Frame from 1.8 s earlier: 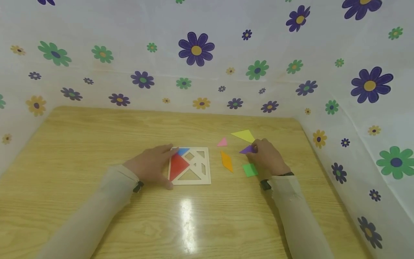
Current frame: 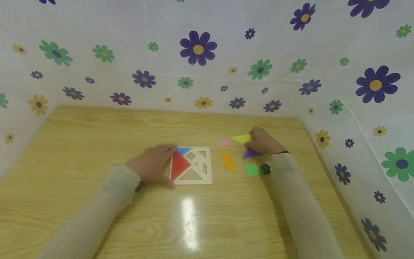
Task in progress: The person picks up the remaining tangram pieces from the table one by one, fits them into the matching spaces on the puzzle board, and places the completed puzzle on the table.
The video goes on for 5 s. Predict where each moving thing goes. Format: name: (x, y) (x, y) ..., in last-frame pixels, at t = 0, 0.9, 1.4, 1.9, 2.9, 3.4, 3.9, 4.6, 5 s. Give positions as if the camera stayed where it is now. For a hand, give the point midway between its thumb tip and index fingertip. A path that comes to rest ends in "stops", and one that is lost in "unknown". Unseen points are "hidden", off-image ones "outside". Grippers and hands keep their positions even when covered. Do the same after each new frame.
yellow triangle tangram piece: (243, 139) (241, 136) (228, 138) (222, 143) (219, 145) (212, 154) (202, 167) (192, 176) (192, 176)
right hand: (248, 139) (247, 135) (234, 140) (228, 141) (226, 143) (217, 150) (208, 162) (198, 170) (197, 170)

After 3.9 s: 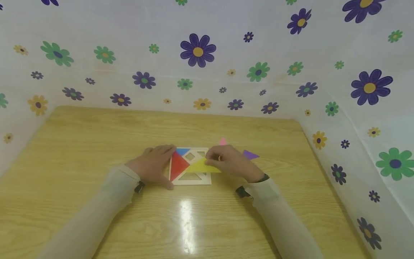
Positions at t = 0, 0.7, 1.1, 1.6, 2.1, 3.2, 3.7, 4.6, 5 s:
yellow triangle tangram piece: (201, 167) (191, 176) stops
right hand: (207, 162) (197, 170) (196, 170) (197, 170) (198, 171) (203, 172) (204, 173) (209, 167) (232, 149)

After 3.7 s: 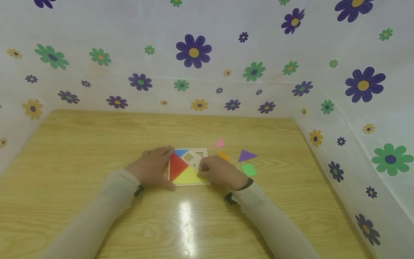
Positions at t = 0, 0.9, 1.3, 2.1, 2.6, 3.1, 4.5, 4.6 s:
right hand: (202, 174) (206, 168) (229, 149) (239, 153) (238, 154) (237, 154) (225, 161) (226, 162)

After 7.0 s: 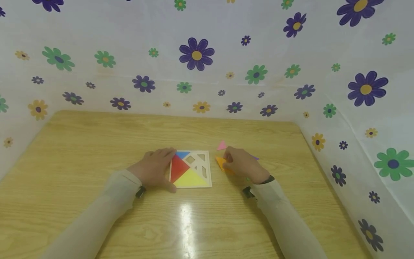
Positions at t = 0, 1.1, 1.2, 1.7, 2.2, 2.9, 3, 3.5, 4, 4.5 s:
orange parallelogram tangram piece: (222, 164) (214, 145) (214, 145) (206, 153) (203, 162) (204, 164) (203, 166) (203, 169) stops
right hand: (225, 162) (218, 146) (219, 145) (211, 152) (207, 158) (208, 160) (208, 161) (207, 163) stops

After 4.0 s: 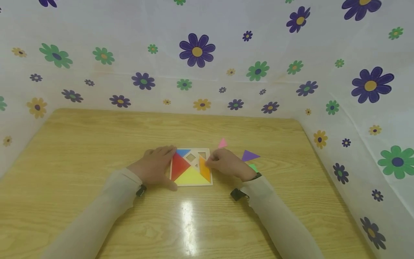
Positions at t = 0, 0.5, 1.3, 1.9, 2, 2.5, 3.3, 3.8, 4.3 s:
green square tangram piece: (254, 168) (254, 168) (254, 168) (254, 168) (254, 168) (254, 168) (249, 171) (234, 155) (231, 154)
right hand: (208, 165) (209, 165) (208, 165) (208, 166) (208, 166) (242, 160) (244, 166) (233, 156) (231, 154)

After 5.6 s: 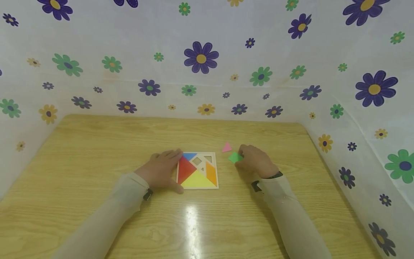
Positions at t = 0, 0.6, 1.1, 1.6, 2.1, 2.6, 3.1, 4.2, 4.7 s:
green square tangram piece: (235, 157) (234, 158) (235, 157) (235, 157) (234, 157) (232, 153) (220, 147) (197, 160) (196, 161)
right hand: (239, 159) (240, 161) (239, 159) (238, 159) (238, 155) (236, 150) (224, 148) (199, 155) (199, 157)

